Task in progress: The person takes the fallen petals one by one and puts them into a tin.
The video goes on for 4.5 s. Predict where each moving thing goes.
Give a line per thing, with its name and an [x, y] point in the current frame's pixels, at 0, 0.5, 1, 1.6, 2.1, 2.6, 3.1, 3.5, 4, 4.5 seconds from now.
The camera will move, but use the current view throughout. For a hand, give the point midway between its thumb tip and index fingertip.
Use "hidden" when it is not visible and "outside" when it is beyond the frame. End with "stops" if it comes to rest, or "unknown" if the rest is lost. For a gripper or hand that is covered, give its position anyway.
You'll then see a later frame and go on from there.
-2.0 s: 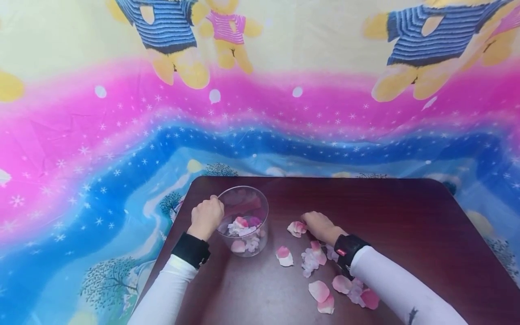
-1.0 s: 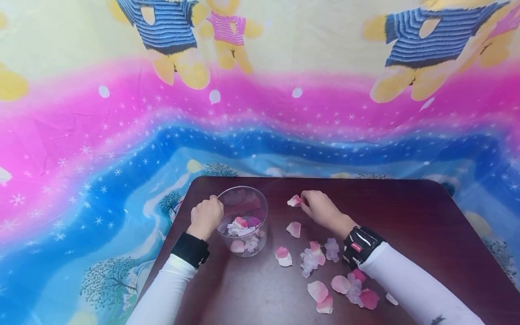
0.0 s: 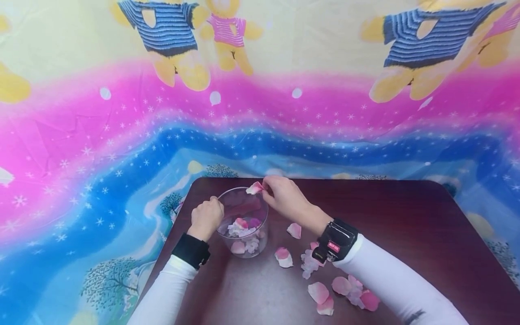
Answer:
pink and white petal: [254, 189] [243, 198] [248, 250] stops
right hand: [265, 193] [253, 203] [240, 210] unknown

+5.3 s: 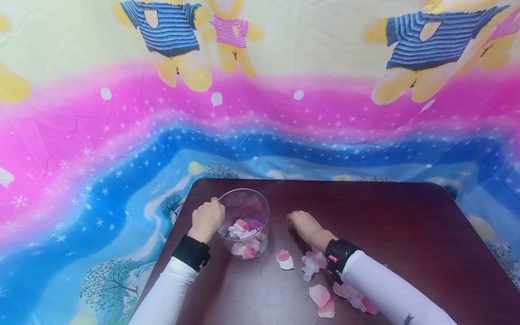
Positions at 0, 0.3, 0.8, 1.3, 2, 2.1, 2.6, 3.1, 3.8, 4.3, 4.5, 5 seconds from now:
pale pink petal: [291, 223] [289, 213] [283, 205] [269, 201] [244, 209] [245, 220] hidden hidden hidden hidden hidden hidden
right hand: [293, 226] [292, 218] [280, 205] [264, 199] [239, 209] [237, 216] unknown

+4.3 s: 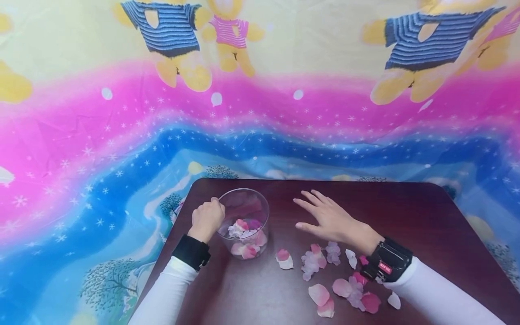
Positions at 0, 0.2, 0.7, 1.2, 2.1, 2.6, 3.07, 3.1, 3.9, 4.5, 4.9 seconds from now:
lilac fabric blossom: [333, 253] [333, 253] [333, 253] [332, 253] [330, 248] [330, 236] [328, 224] [328, 224] [319, 207] [291, 201] [270, 202]
light pink petal with pointed tip: [316, 248] [316, 248] [316, 248] [316, 248] [317, 251] [318, 244] [317, 235] stops
small pink and cream petal: [321, 261] [321, 261] [321, 261] [321, 261] [321, 263] [321, 254] [314, 241] stops
right hand: [296, 213] [305, 215] [326, 239] [328, 252] [332, 253] [332, 240] [333, 228] [333, 227] [324, 211] [295, 203] [273, 204]

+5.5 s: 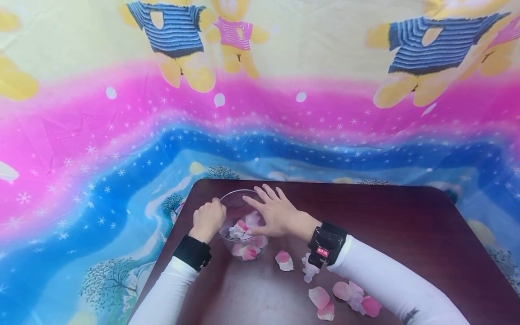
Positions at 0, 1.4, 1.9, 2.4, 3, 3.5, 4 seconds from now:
right hand: [247, 211] [259, 211] [279, 208] [302, 212] [328, 225] [350, 243] [363, 263]

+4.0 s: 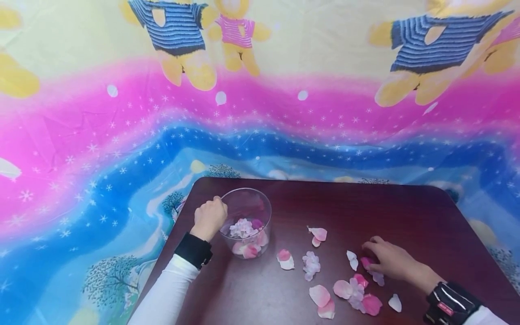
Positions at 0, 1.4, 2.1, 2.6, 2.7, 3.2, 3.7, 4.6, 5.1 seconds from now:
magenta petal with lilac piece: [371, 267] [371, 261] [370, 242] [365, 231] [362, 228] [344, 212] [313, 205] [262, 207] [251, 222]
right hand: [364, 261] [368, 257] [369, 242] [365, 230] [363, 226] [344, 212] [312, 203] [260, 208] [241, 209]

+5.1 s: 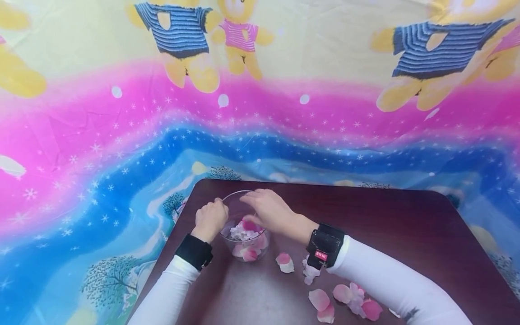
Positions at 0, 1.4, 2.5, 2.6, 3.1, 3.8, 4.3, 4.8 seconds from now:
light pink petal with pointed tip: [317, 237] [317, 237] [317, 237] [317, 237] [317, 237] [314, 234] [315, 230] [312, 223]
magenta petal with lilac piece: [252, 224] [251, 253] stops

